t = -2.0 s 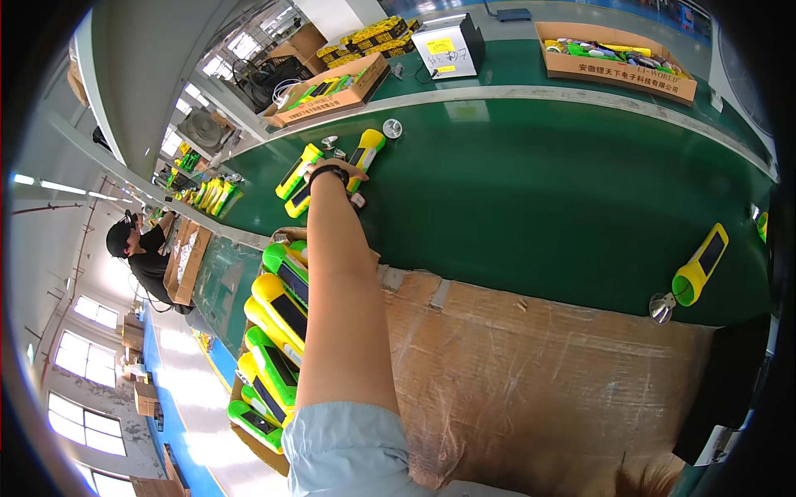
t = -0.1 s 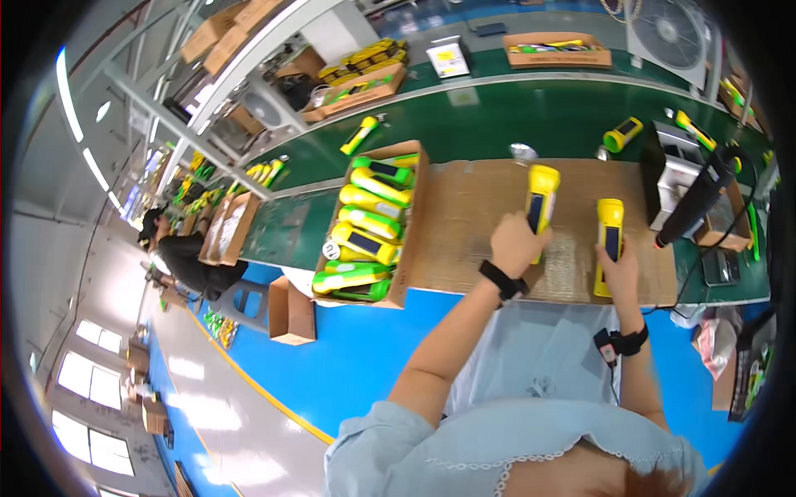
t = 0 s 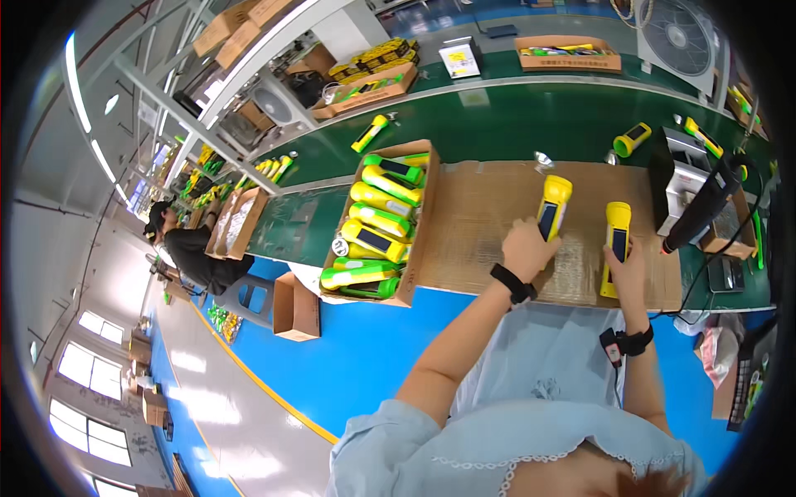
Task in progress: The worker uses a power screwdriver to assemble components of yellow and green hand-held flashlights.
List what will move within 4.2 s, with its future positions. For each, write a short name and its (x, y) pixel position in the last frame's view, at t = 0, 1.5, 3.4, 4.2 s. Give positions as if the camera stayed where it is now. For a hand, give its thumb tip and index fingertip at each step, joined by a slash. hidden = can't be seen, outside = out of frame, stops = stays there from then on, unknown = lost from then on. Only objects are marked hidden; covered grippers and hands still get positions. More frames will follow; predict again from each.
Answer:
yellow and green flashlight: (616, 246) (603, 283) hidden (603, 273)
black power screwdriver: (705, 205) (705, 205) (704, 224) (682, 212)
left hand: (556, 240)/(534, 231) (597, 300)/(602, 267) unknown
right hand: (605, 248)/(620, 238) (687, 236)/(723, 219) (677, 223)/(687, 211) (652, 218)/(669, 198)

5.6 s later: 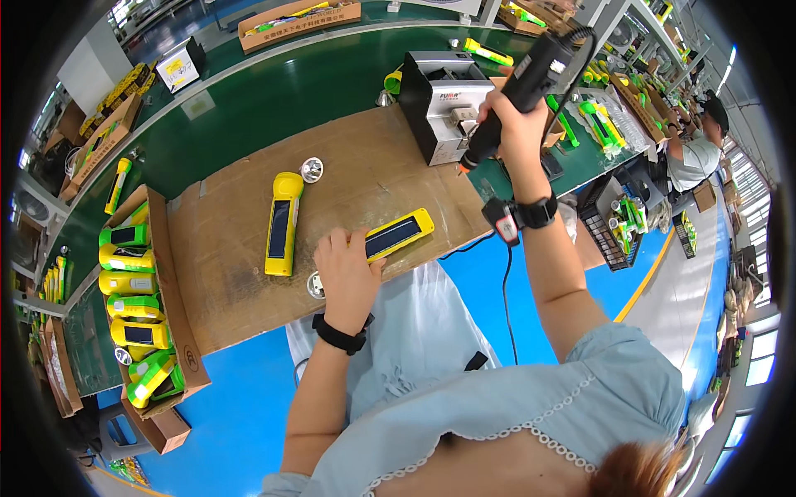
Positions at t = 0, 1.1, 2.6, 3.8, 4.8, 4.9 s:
black power screwdriver: (516, 97) (483, 158) (425, 145) (355, 144) (509, 110) (508, 129)
right hand: (490, 95)/(499, 73) (435, 177)/(457, 147) (370, 178)/(397, 131) (331, 183)/(341, 138) (479, 101)/(480, 96) (479, 122)/(479, 116)

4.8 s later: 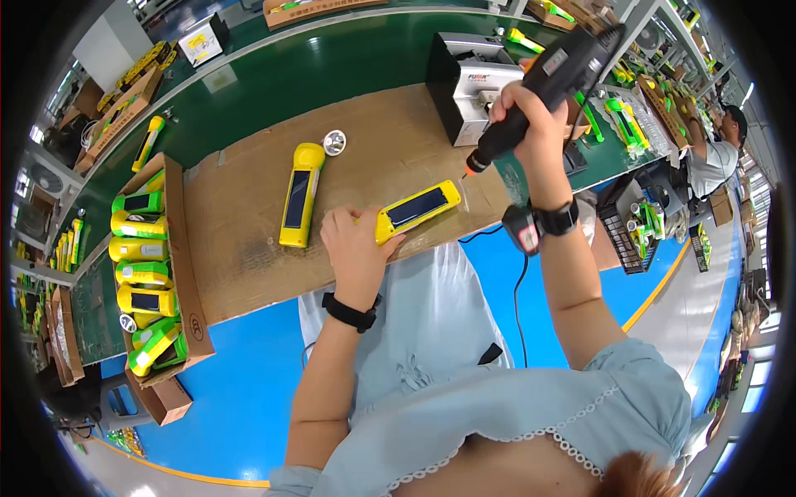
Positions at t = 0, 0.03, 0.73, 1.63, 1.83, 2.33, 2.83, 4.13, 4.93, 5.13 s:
yellow and green flashlight: (408, 212) (407, 214) (385, 226) (401, 218) (401, 206) (427, 44) stops
yellow and green flashlight: (301, 194) (301, 194) (301, 194) (301, 194) (301, 194) (301, 194) (322, 214) (407, 229) (401, 221) (402, 221)
black power screwdriver: (537, 94) (536, 112) (477, 172) (514, 126) (582, 151) (572, 181) (568, 74) (538, 134) (453, 101) (463, 105)
left hand: (397, 237)/(378, 210) (397, 237)/(378, 210) (398, 235)/(382, 207) (385, 237)/(370, 205) (372, 242)/(361, 206) (407, 129)/(379, 98) (345, 262)/(320, 213) (388, 258)/(375, 227) (387, 249)/(372, 220) (387, 247)/(372, 220)
right hand: (508, 82)/(509, 78) (507, 103)/(508, 97) (427, 180)/(437, 160) (463, 133)/(485, 96) (537, 156)/(565, 126) (534, 181)/(562, 156) (536, 66)/(559, 61) (491, 139)/(516, 107) (423, 128)/(432, 89) (435, 126)/(447, 88)

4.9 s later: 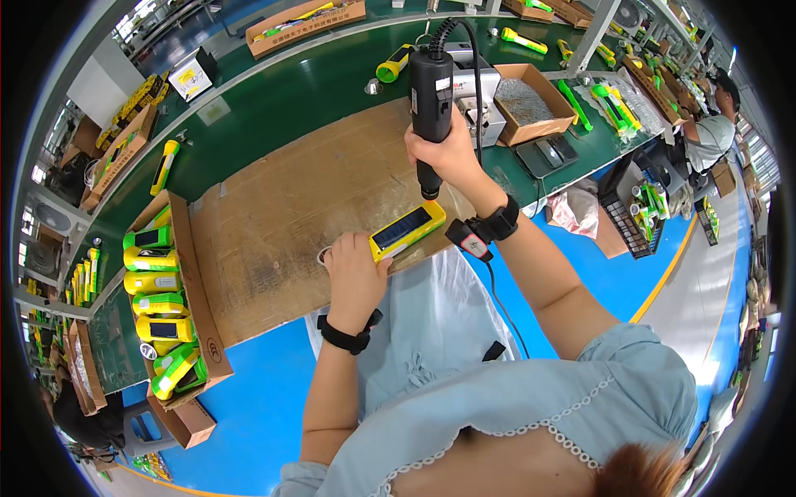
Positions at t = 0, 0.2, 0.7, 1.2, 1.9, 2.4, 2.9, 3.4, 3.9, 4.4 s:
yellow and green flashlight: (397, 235) (398, 235) (396, 236) (393, 216) (392, 219) (389, 218) (393, 219) (386, 225) stops
black power screwdriver: (430, 114) (440, 117) (513, 49) (524, 132) (490, 137) (522, 116) (503, 51) (459, 141) (423, 139) (427, 128)
left hand: (387, 262)/(369, 236) (386, 260)/(369, 236) (384, 264)/(367, 239) (378, 242)/(364, 217) (379, 242)/(365, 216) (379, 243)/(364, 218) (378, 246)/(361, 220) (381, 245)/(364, 219) stops
right hand: (405, 144)/(409, 106) (416, 142)/(423, 103) (486, 48)/(503, 43) (484, 139)/(500, 103) (448, 155)/(466, 126) (481, 122)/(498, 98) (477, 57)/(494, 46) (408, 165)/(429, 116) (371, 170)/(391, 122) (381, 152)/(398, 111)

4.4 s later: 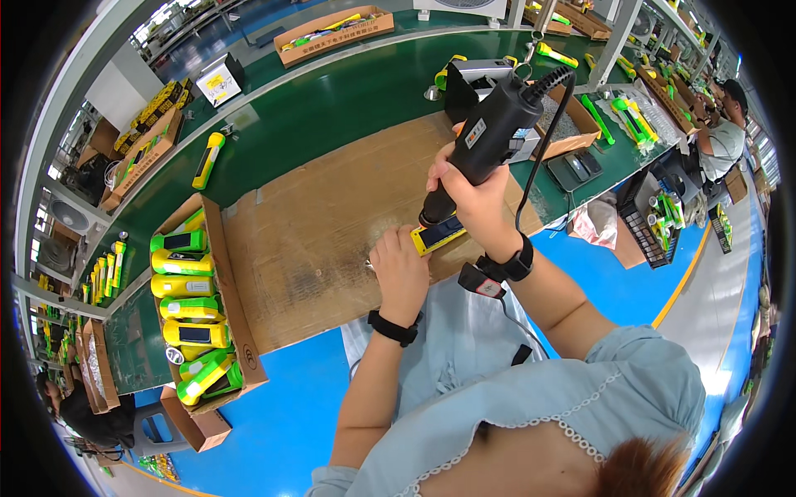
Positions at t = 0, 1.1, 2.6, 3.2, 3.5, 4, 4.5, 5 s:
yellow and green flashlight: (432, 236) (429, 234) (435, 224) (416, 237) (415, 233) (432, 231) (416, 218) (402, 206)
black power screwdriver: (481, 144) (417, 157) (536, 151) (492, 174) (480, 174) (446, 192) (558, 149) (556, 115)
left hand: (426, 254)/(412, 227) (424, 249)/(407, 230) (421, 251)/(404, 227) (423, 249)/(406, 228) (425, 248)/(407, 229) (414, 251)/(405, 222) (412, 255)/(387, 233) (390, 245)/(372, 237)
right hand: (439, 165)/(454, 127) (388, 190)/(393, 147) (497, 160)/(511, 126) (450, 185)/(470, 147) (443, 190)/(464, 150) (401, 223)/(422, 180) (505, 169)/(537, 129) (486, 213)/(502, 186)

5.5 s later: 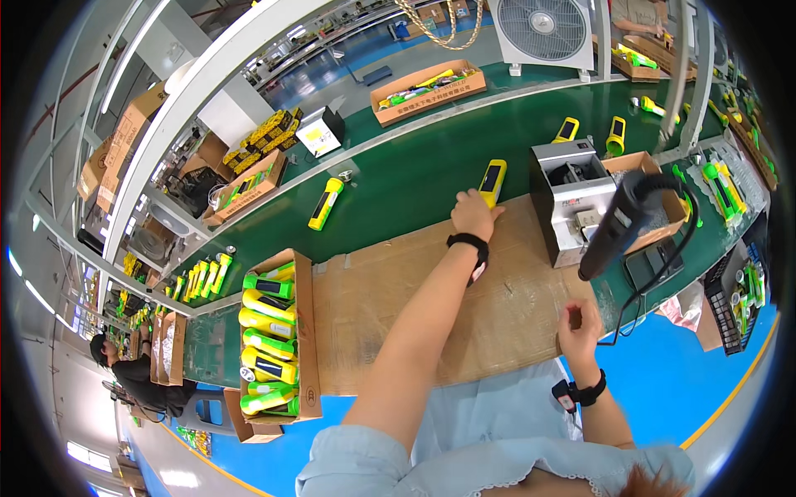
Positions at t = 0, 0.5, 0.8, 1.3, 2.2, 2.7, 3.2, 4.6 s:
yellow and green flashlight: (491, 185) (508, 172) stops
yellow and green flashlight: (326, 204) (325, 205) (343, 201) (377, 221) (409, 304) (422, 296) (424, 268) (471, 289)
left hand: (501, 213)/(475, 201) (351, 201)/(337, 193) (346, 219)/(327, 217) (380, 247)/(360, 237) (410, 340)/(377, 325) (426, 338)/(394, 311) (443, 300)/(422, 271) (463, 301)/(451, 285)
right hand: (568, 312)/(571, 308) (584, 333)/(588, 327) (586, 333)/(588, 331) (574, 318)/(576, 319) (573, 304)/(578, 304) (576, 320)/(579, 319) (599, 299)/(645, 276) (616, 219)/(638, 175)

